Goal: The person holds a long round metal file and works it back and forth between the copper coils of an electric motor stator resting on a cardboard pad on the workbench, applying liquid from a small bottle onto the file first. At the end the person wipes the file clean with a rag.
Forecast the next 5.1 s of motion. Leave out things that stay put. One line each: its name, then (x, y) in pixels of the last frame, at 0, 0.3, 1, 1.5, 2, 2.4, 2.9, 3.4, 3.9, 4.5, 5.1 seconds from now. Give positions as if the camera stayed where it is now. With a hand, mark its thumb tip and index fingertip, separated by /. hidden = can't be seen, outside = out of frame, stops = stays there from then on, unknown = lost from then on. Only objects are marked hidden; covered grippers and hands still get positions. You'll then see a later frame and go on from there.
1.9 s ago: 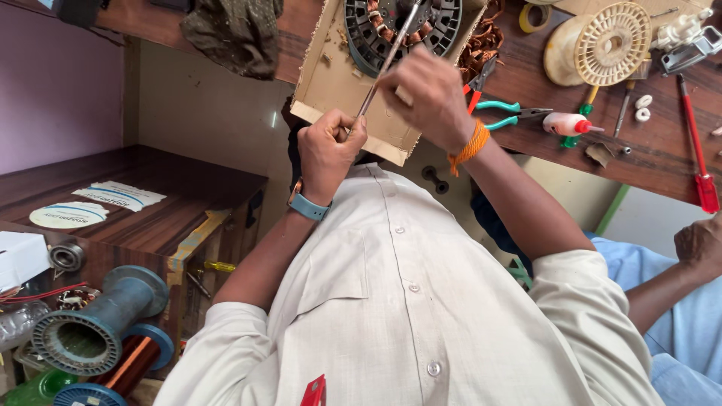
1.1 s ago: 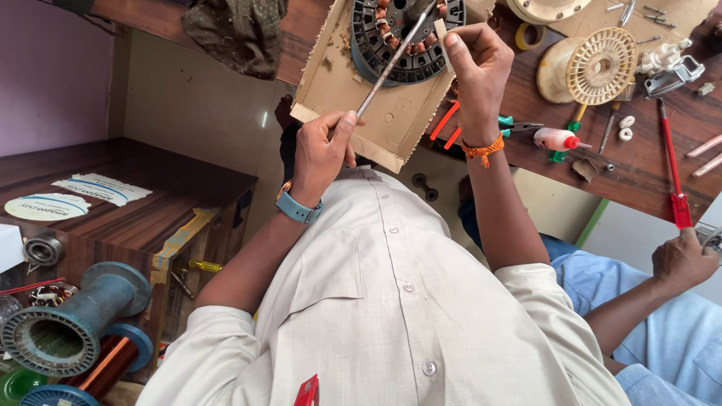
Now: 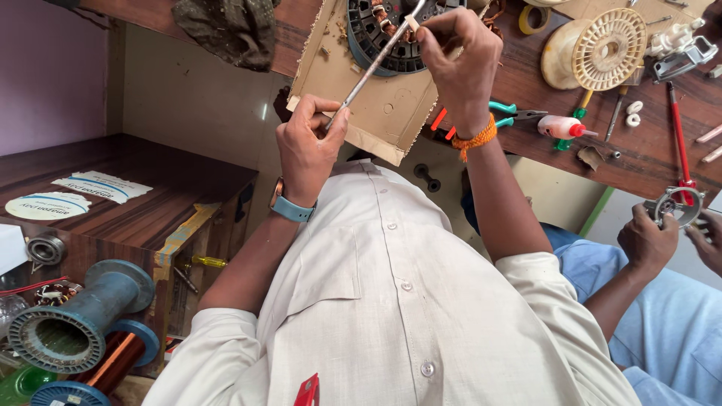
long round metal rod: (381, 56) (386, 51) (389, 52) (386, 55) (386, 59) (386, 64) (386, 67) (387, 68) (390, 62) (392, 57) (356, 51)
small beige sandpaper strip: (414, 25) (411, 77) (427, 60) (394, 44) (401, 38) (359, 95) (364, 91) (412, 88) (391, 53) (373, 82) (331, 85)
left hand: (344, 108)/(335, 110) (345, 109)/(341, 115) (352, 107)/(348, 116) (349, 110)/(347, 119) (351, 111)/(348, 121) (352, 113)/(349, 125) (352, 113)/(350, 125) (356, 115)/(353, 125) (358, 111)/(349, 118) (360, 111)/(352, 118) (314, 115)/(308, 118)
right hand: (421, 30)/(429, 31) (402, 44)/(405, 42) (397, 57)/(399, 55) (394, 66)/(397, 66) (395, 61)/(398, 61) (389, 76)/(393, 78) (390, 77)/(389, 75) (402, 73)/(402, 73) (397, 68)/(399, 68) (392, 70)/(394, 69) (357, 71)/(368, 67)

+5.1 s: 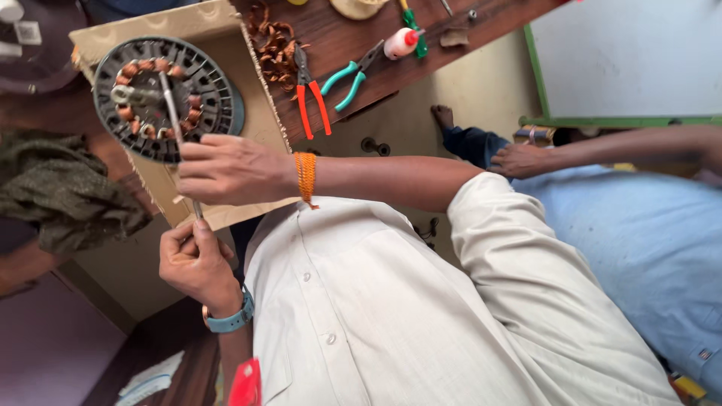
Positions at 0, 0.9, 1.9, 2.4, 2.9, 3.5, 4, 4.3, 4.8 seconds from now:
long round metal rod: (182, 149) (177, 153) (202, 145) (202, 142) (201, 141) (204, 147) (205, 140) stops
small beige sandpaper strip: (180, 198) (175, 192) (229, 132) (184, 114) (181, 110) (184, 115) (186, 119) (196, 153) (193, 166)
left hand: (201, 222)/(200, 228) (196, 225)/(200, 224) (209, 208)/(228, 209) (214, 205)/(228, 206) (214, 205)/(221, 208) (214, 206)/(225, 208) stops
right hand: (191, 168)/(193, 159) (188, 168)/(185, 156) (200, 128)/(195, 128) (208, 130)/(198, 130) (200, 120)/(195, 120) (205, 130)/(202, 131) (201, 133)/(202, 132) (206, 131)/(206, 129) (203, 141)/(192, 137)

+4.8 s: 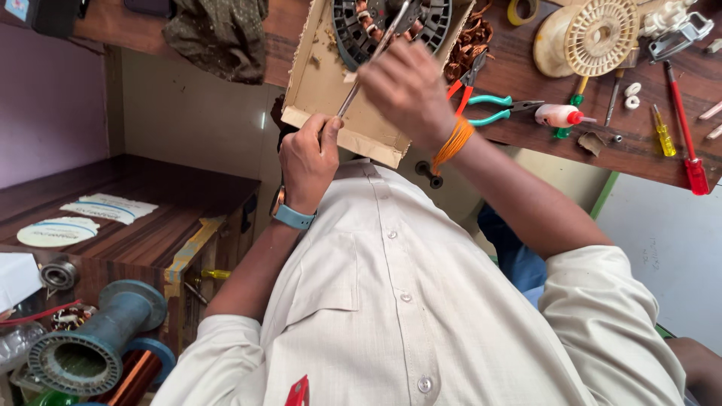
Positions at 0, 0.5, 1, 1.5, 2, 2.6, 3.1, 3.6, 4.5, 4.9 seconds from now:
long round metal rod: (370, 65) (368, 69) (363, 73) (375, 67) (380, 64) (383, 65) (388, 67) (394, 59) (424, 60) (394, 62)
small beige sandpaper strip: (352, 78) (352, 78) (374, 42) (385, 40) (384, 43) (372, 64) (388, 57) (378, 77) (443, 78) (472, 71)
left hand: (337, 118)/(337, 123) (336, 113)/(343, 118) (341, 120)/(332, 116) (350, 120)/(339, 119) (350, 120)/(343, 123) (354, 117)/(353, 125) (361, 115)/(364, 124) (359, 113)/(368, 123) (377, 113)/(385, 125) (352, 102)/(371, 114)
right hand: (376, 65)/(375, 56) (378, 66)/(375, 62) (379, 60)/(378, 55) (385, 63)/(382, 60) (383, 66)/(384, 63) (380, 73)/(379, 71) (386, 84)/(386, 84) (399, 74)/(400, 73) (457, 79)/(458, 73) (483, 66)/(477, 60)

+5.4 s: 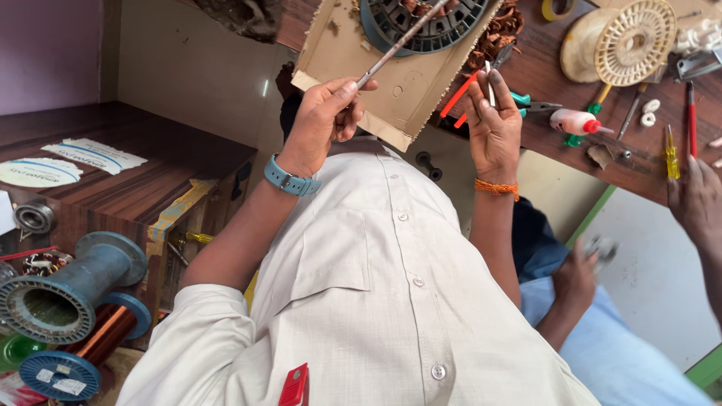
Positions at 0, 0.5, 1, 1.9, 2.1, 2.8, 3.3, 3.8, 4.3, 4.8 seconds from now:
long round metal rod: (400, 43) (394, 51) (392, 33) (371, 16) (375, 17) (357, 11) (354, 9) (357, 4) stops
small beige sandpaper strip: (490, 83) (507, 92) (503, 66) (429, 63) (436, 51) (423, 64) (431, 62) stops
left hand: (352, 83)/(375, 87) (353, 84)/(376, 89) (336, 85)/(354, 85) (317, 76)/(327, 73) (320, 71)/(333, 76) (321, 84)/(333, 86) (323, 81)/(335, 85) (326, 84)/(337, 89) stops
right hand: (484, 99)/(491, 70) (507, 88)/(519, 79) (497, 75)/(515, 51) (432, 63)/(432, 51) (436, 56)/(438, 46) (419, 75)/(425, 55) (430, 71)/(424, 63) stops

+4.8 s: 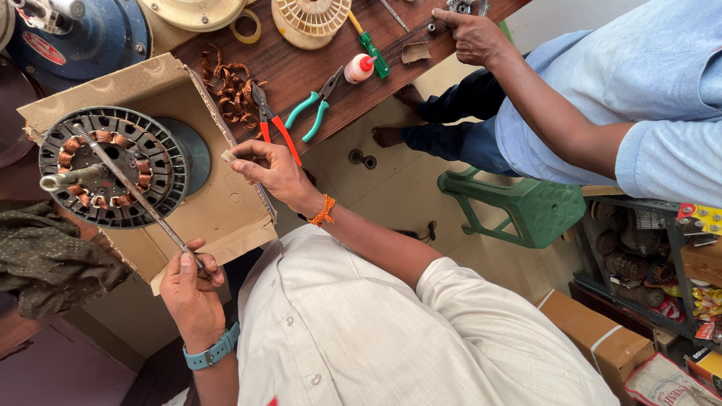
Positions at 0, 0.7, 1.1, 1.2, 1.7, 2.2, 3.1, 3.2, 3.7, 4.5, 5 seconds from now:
long round metal rod: (134, 192) (129, 190) (128, 190) (129, 190) (134, 190) (141, 191) (157, 189) (171, 183) (183, 172) (184, 166) (184, 176)
small beige sandpaper strip: (230, 157) (229, 154) (228, 153) (227, 153) (230, 150) (235, 151) (241, 142) (250, 133) (177, 165) (168, 167) (163, 161)
left hand: (185, 254)/(202, 244) (183, 252)/(200, 242) (182, 253)/(199, 242) (181, 253)/(199, 242) (181, 254)/(201, 242) (183, 253)/(203, 240) (192, 250)/(209, 236) (202, 245)/(219, 230) (210, 236)/(230, 224) (208, 228)/(223, 218) (207, 227)/(216, 223)
right hand: (235, 166)/(229, 159) (233, 162)/(228, 157) (232, 162)/(226, 155) (232, 162)/(226, 155) (236, 159)/(230, 152) (241, 160)/(235, 153) (248, 151)/(243, 145) (257, 141)/(251, 140) (190, 156)/(171, 154) (182, 171)/(178, 174) (183, 174)/(179, 179)

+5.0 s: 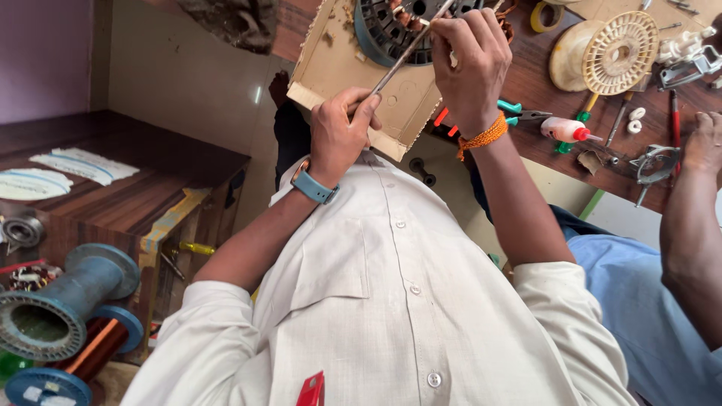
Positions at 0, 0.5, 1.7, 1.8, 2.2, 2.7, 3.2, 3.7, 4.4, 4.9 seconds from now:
long round metal rod: (411, 48) (407, 56) (413, 42) (404, 47) (397, 53) (390, 56) stops
small beige sandpaper strip: (428, 24) (416, 40) (388, 70) (394, 65) (405, 65) (422, 26) (399, 44) (392, 53) (372, 80) (435, 54)
left hand: (375, 98)/(376, 102) (378, 97)/(376, 99) (376, 97)/(378, 104) (370, 102)/(371, 109) (360, 110)/(359, 118) (356, 105)/(361, 115) (362, 107)/(361, 115) (362, 109)/(359, 112) (356, 106)/(368, 125) (351, 99)/(369, 121)
right hand: (419, 48)/(421, 48) (414, 60)/(412, 56) (405, 70)/(405, 66) (405, 74)/(405, 71) (415, 72)/(419, 68) (420, 44)/(419, 37) (397, 67)/(393, 61) (393, 75)/(390, 70) (396, 71)/(395, 68) (442, 57)/(443, 51)

